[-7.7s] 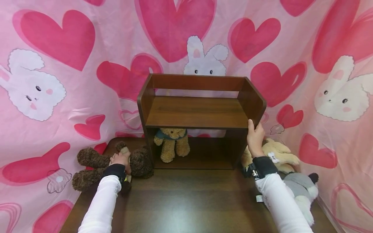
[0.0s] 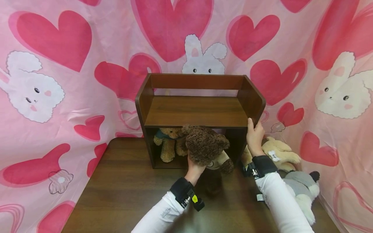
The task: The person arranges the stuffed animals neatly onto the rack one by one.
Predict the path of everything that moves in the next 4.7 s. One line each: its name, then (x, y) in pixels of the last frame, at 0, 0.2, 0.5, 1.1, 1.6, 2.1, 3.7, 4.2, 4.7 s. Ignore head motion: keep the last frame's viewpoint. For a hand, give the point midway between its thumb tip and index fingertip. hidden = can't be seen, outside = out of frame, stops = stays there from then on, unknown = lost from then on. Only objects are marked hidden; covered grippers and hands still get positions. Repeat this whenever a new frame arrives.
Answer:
dark brown teddy bear: (208, 155) (209, 153) (210, 152) (213, 148) (217, 147) (218, 146) hidden (219, 141) (219, 141)

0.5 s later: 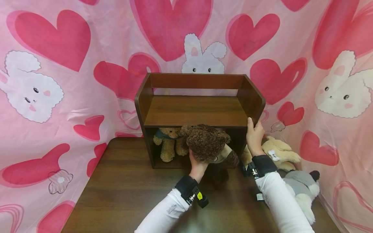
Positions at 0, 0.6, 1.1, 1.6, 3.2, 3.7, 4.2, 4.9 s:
dark brown teddy bear: (210, 151) (213, 148) (216, 147) (218, 146) hidden (219, 141) stops

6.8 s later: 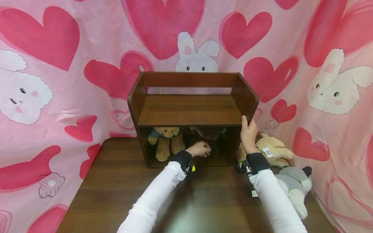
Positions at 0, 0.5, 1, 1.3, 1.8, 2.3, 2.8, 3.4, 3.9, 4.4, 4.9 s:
left hand: (211, 151) (209, 157) (201, 159) (190, 160) (180, 161) (168, 164) (161, 163) (155, 160) (148, 157) (140, 151) (137, 141)

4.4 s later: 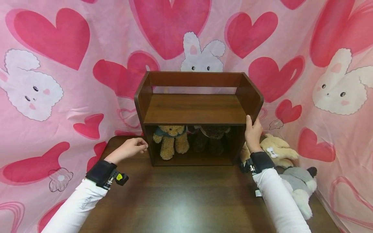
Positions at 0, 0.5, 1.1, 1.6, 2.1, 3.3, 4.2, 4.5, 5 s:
left hand: (146, 149) (143, 139) (137, 130) (136, 122) (134, 113) (141, 113) stops

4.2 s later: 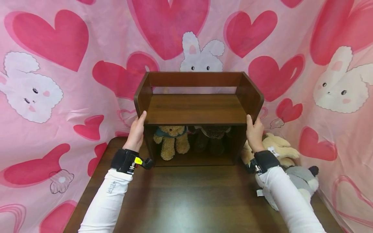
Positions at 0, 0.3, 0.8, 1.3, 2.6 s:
right hand: (250, 117) (251, 116) (251, 118) (253, 120) (256, 143)

